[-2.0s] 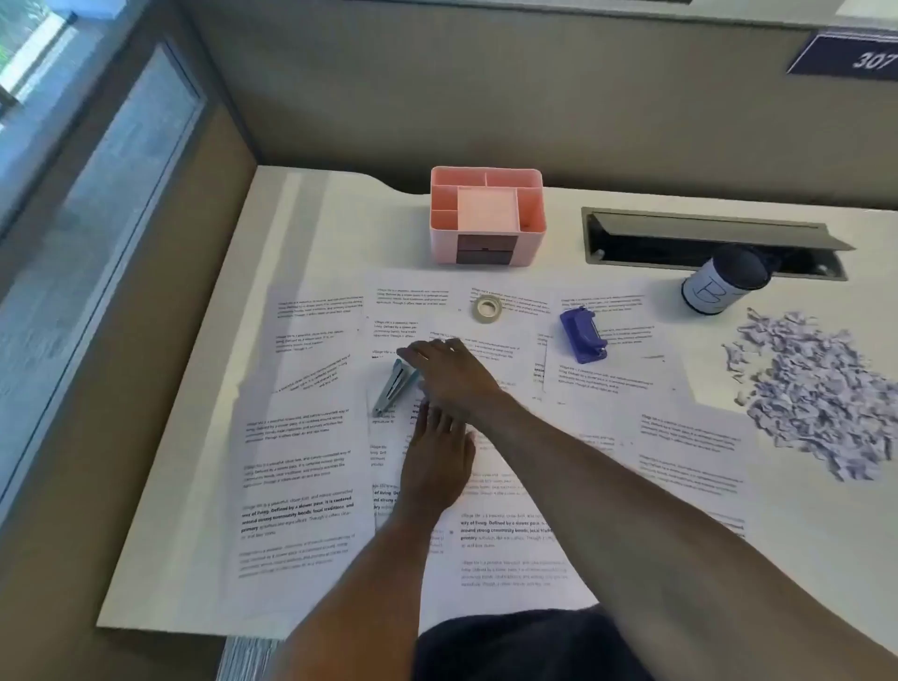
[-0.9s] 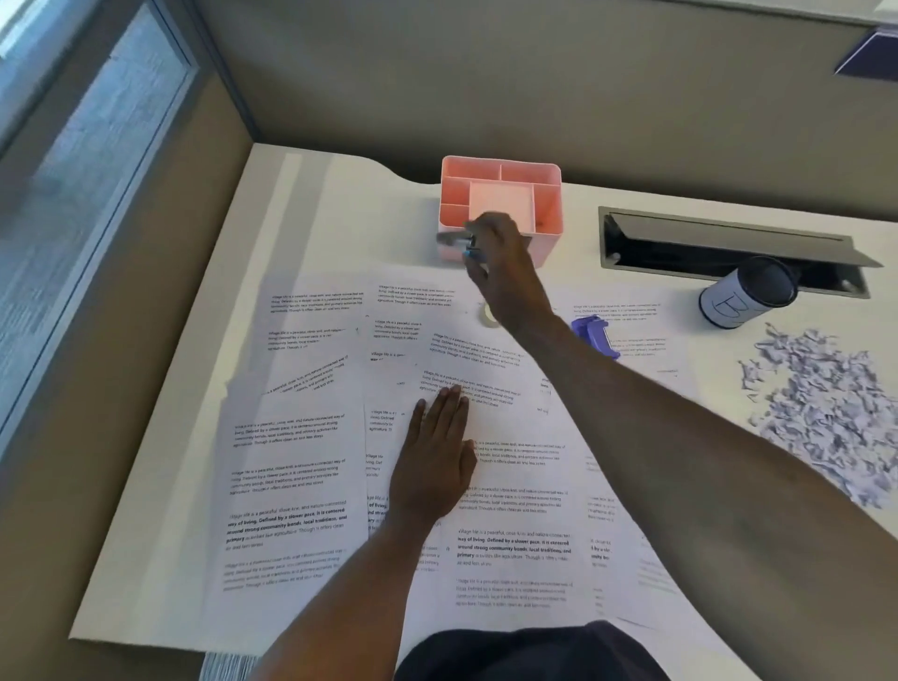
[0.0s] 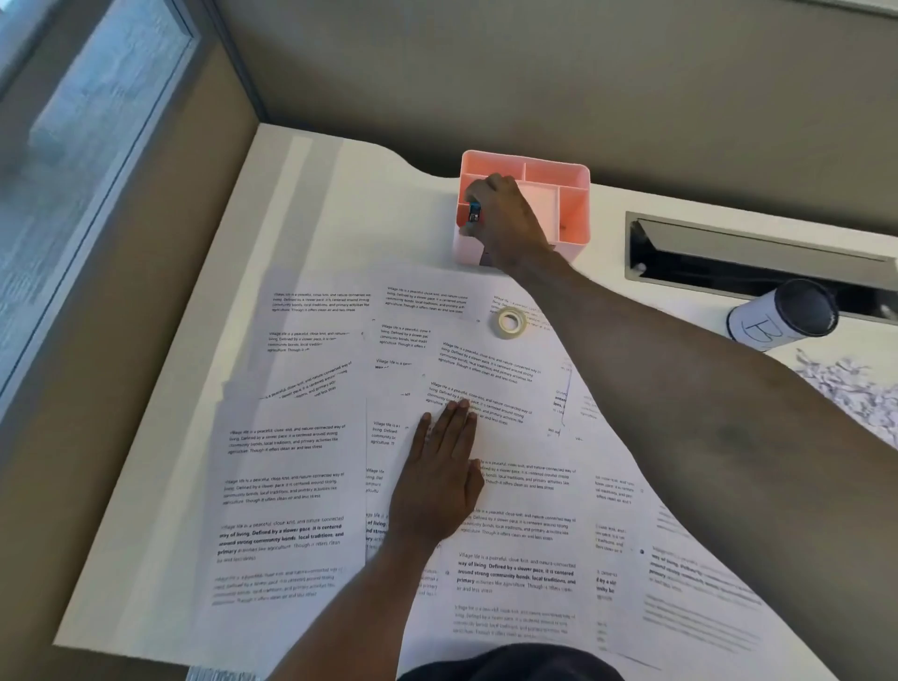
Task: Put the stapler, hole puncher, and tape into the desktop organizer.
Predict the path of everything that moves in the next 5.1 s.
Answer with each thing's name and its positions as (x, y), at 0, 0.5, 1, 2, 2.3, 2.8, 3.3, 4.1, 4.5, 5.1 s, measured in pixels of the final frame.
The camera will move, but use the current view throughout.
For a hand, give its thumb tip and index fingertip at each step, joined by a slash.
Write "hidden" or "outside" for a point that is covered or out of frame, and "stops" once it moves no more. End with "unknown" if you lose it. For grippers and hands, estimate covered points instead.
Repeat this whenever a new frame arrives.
purple hole puncher: (616, 363) (616, 363) (616, 363) (612, 353) (622, 330) (634, 206) (596, 200) (569, 218) stops
right hand: (467, 229)/(472, 201) (471, 238)/(475, 212) (531, 348)/(536, 326) (601, 375)/(634, 345) (598, 351)/(641, 316) (599, 231)/(644, 180) (580, 231)/(601, 179) (576, 235)/(571, 199) (571, 245)/(562, 212) (505, 333)/(513, 299)

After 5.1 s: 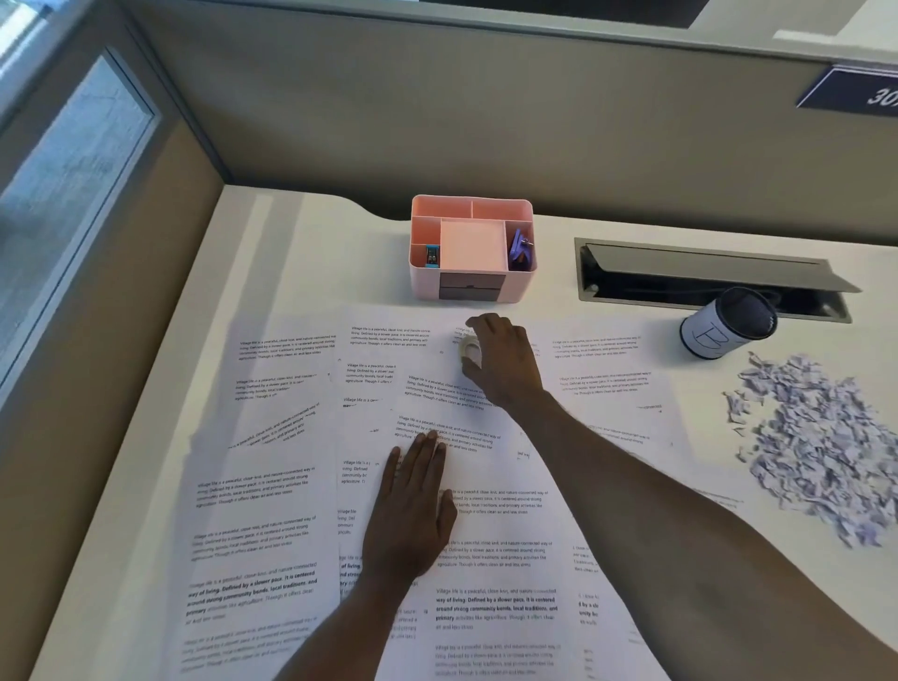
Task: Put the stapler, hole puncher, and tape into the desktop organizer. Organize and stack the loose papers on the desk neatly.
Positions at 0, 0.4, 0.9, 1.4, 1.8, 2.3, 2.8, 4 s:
roll of tape: (470, 345) (468, 352) (473, 254) stops
stack of printed papers: (688, 513) (688, 513) (688, 513) (688, 513) (688, 513) (688, 513) (665, 571) (645, 558)
printed paper sheet: (498, 583) (498, 583) (498, 583) (498, 583) (498, 583) (498, 583) (493, 590) (540, 557)
left hand: (447, 492)/(437, 444) (447, 492)/(437, 445) (447, 492)/(436, 445) (446, 492)/(437, 444) (445, 498)/(437, 444) (444, 499)/(436, 443) (482, 570)/(477, 536) (551, 584)/(529, 515)
right hand: (467, 361)/(471, 328) (466, 367)/(472, 341) (465, 268)/(482, 244) (470, 260)/(482, 233) (478, 325)/(487, 301) (623, 502)/(639, 469) (679, 559)/(742, 550) (645, 487)/(704, 453)

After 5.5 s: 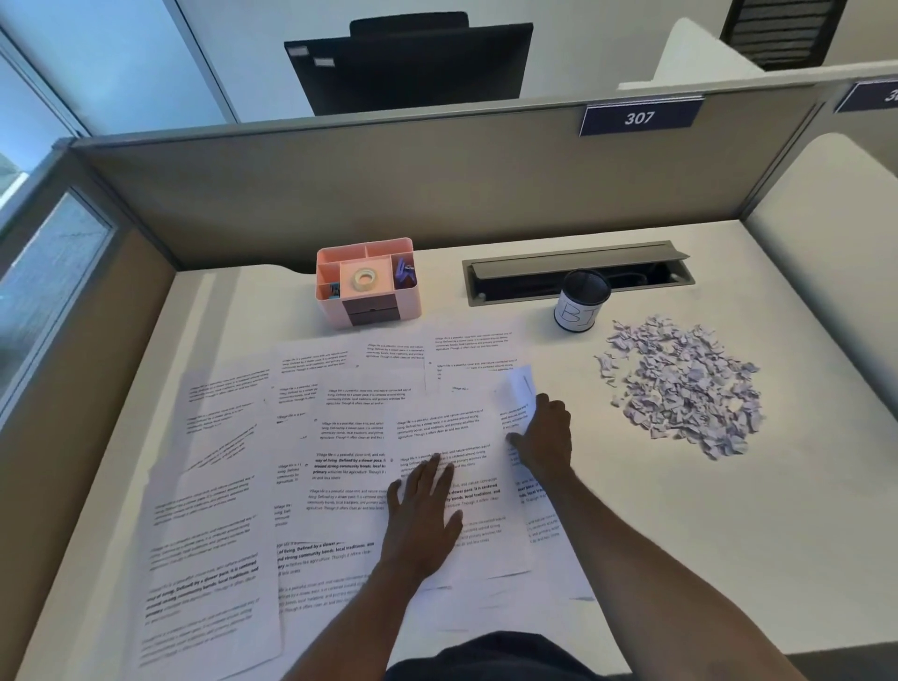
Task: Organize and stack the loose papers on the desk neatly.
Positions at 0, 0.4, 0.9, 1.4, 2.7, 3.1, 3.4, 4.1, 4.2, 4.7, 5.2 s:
stack of printed papers: (533, 484) (535, 475) (498, 475) (531, 461) (513, 401) (521, 340) (514, 360) (514, 404) (513, 405) (521, 416) (516, 423)
left hand: (458, 510)/(447, 463) (456, 510)/(445, 462) (480, 510)/(479, 465) (414, 495)/(397, 467) (445, 396)/(447, 375) (458, 360)/(450, 344) (462, 389)/(453, 380) (486, 410)/(470, 382) (492, 417)/(475, 384) (491, 409)/(477, 382) (494, 426)/(483, 402)
right hand: (507, 438)/(536, 409) (514, 427)/(532, 419) (515, 442)/(523, 424) (555, 449)/(556, 425) (566, 399)/(559, 380) (571, 370)/(577, 347) (560, 392)/(562, 380) (542, 415)/(551, 392) (539, 417)/(549, 397) (545, 416)/(553, 395) (540, 425)/(544, 409)

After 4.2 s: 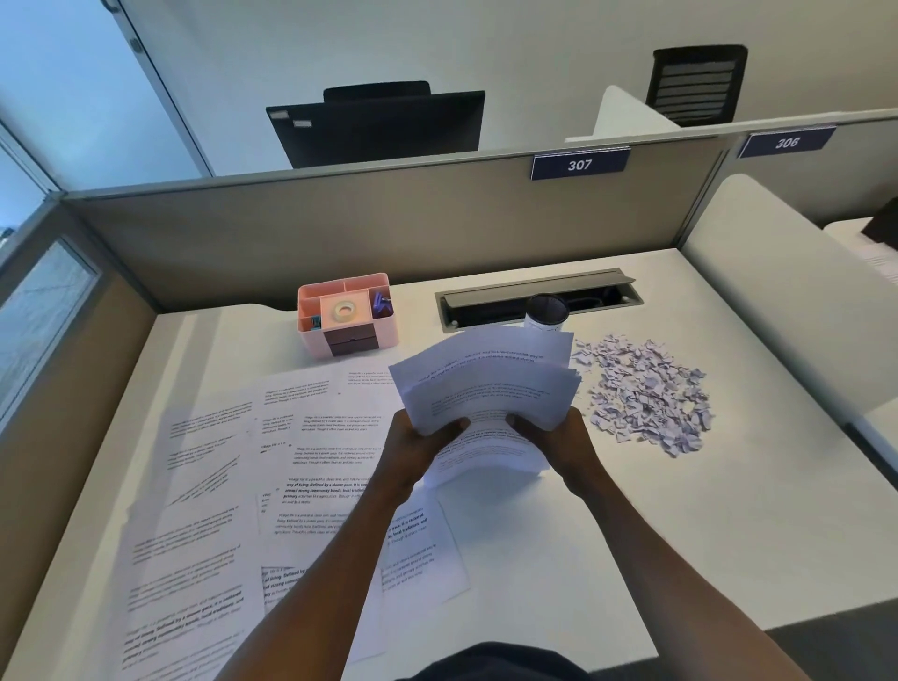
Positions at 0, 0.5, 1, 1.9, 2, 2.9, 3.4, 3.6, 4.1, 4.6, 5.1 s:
stack of printed papers: (484, 404) (492, 415) (488, 423) (492, 439) (509, 447) (519, 479) (511, 477) (506, 483) (503, 485) (516, 498) (497, 499)
printed paper sheet: (333, 484) (333, 484) (333, 484) (333, 484) (333, 484) (357, 450) (369, 443) (369, 443) (372, 442) (466, 489) hidden
left hand: (467, 421)/(451, 395) (466, 415)/(453, 393) (470, 431)/(459, 411) (448, 450)/(442, 441) (412, 468)/(407, 459) (385, 494)/(371, 476) (434, 483)/(389, 465) (428, 483)/(389, 464) (382, 481)/(384, 452) (488, 554)/(493, 506) (551, 590)/(538, 533)
right hand: (511, 420)/(518, 402) (516, 418)/(521, 400) (512, 428)/(515, 414) (522, 448)/(519, 436) (538, 462)/(537, 448) (546, 489)/(544, 476) (535, 482)/(534, 473) (530, 486)/(529, 479) (528, 490)/(527, 478) (525, 495)/(528, 482) (524, 502)/(524, 488)

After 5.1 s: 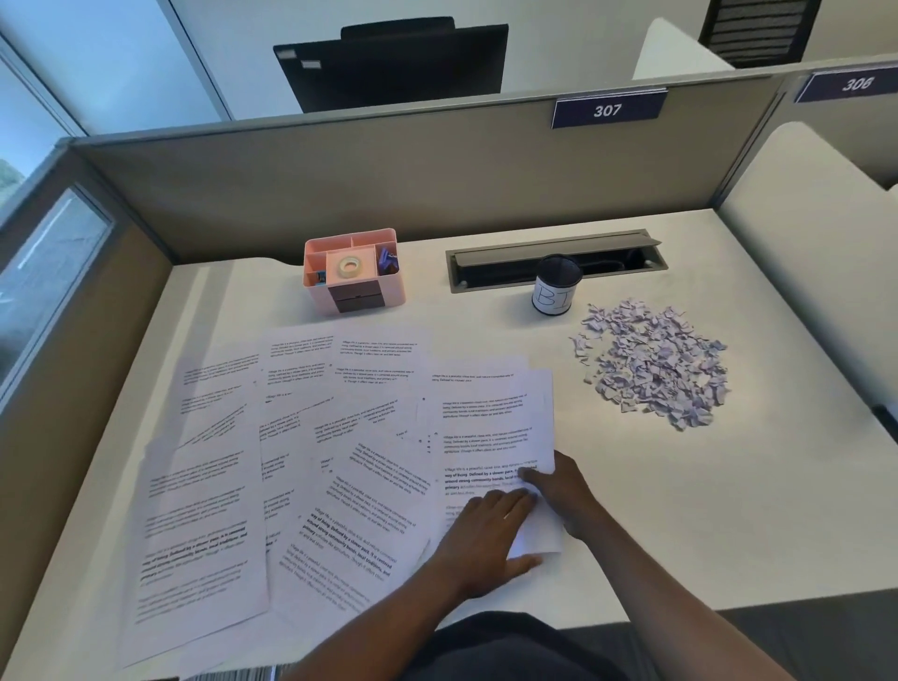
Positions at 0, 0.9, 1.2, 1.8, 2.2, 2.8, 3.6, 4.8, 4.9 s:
stack of printed papers: (491, 461) (513, 442) (512, 449) (513, 443) (504, 440) (463, 452) (476, 461) (482, 453) (477, 445)
printed paper sheet: (351, 522) (356, 485) (339, 453) (343, 443) (340, 440) (436, 461) hidden hidden hidden
left hand: (536, 550)/(529, 496) (402, 484)/(374, 450) (378, 464)/(368, 429) (421, 434)/(378, 417) (389, 419)/(384, 414) (504, 445)/(487, 441) (417, 462)/(396, 436) (377, 459)/(367, 433) (389, 448)/(378, 424)
right hand: (518, 465)/(520, 451) (542, 464)/(545, 452) (540, 468)/(543, 456) (545, 460)/(546, 448) (535, 454)/(537, 443) (500, 433)/(501, 427) (496, 459)/(503, 433) (510, 462)/(511, 436) (502, 454)/(506, 429)

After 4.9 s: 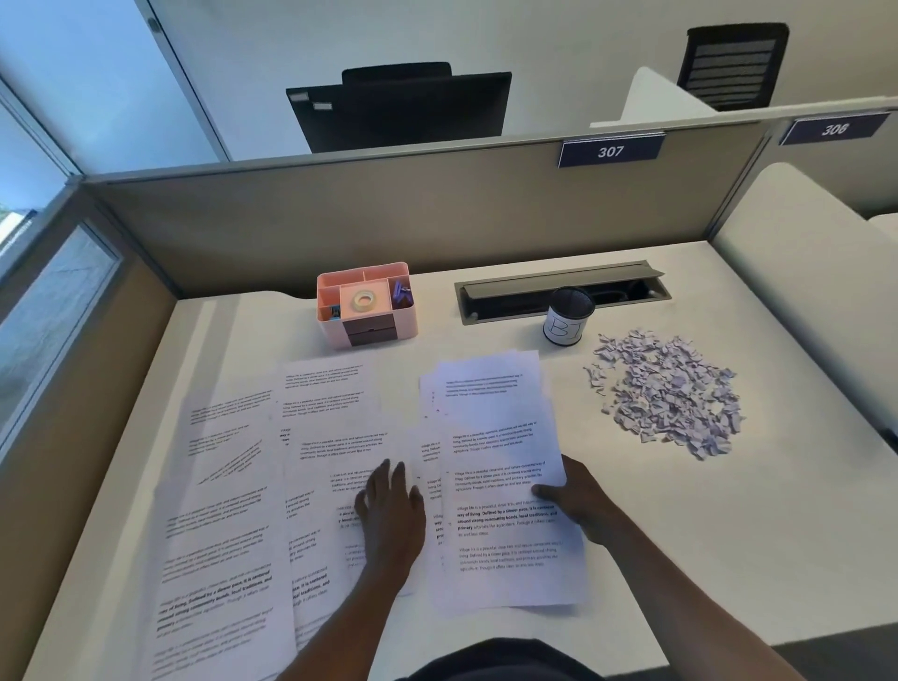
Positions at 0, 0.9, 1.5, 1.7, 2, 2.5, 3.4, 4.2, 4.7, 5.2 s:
stack of printed papers: (502, 482) (497, 364) (489, 401) (487, 411) (492, 416) (489, 423) (450, 428) (454, 479) (436, 506) (438, 515)
printed paper sheet: (220, 583) (220, 583) (220, 583) (220, 583) (220, 583) (220, 583) (220, 583) (218, 628) (245, 585) (350, 546)
left hand: (411, 487)/(398, 462) (457, 386)/(449, 367) (455, 390)/(449, 371) (464, 407)/(455, 386) (465, 416)/(455, 391) (467, 423)/(460, 403) (430, 446)/(420, 429) (346, 566)/(275, 567) (310, 582)/(292, 557) (392, 530)/(396, 531)
right hand: (530, 490)/(531, 464) (538, 409)/(537, 399) (525, 407)/(527, 390) (513, 418)/(520, 396) (518, 421)/(525, 403) (512, 424)/(518, 410) (498, 433)/(489, 429) (492, 486)/(487, 478) (471, 505)/(468, 499) (459, 514)/(456, 506)

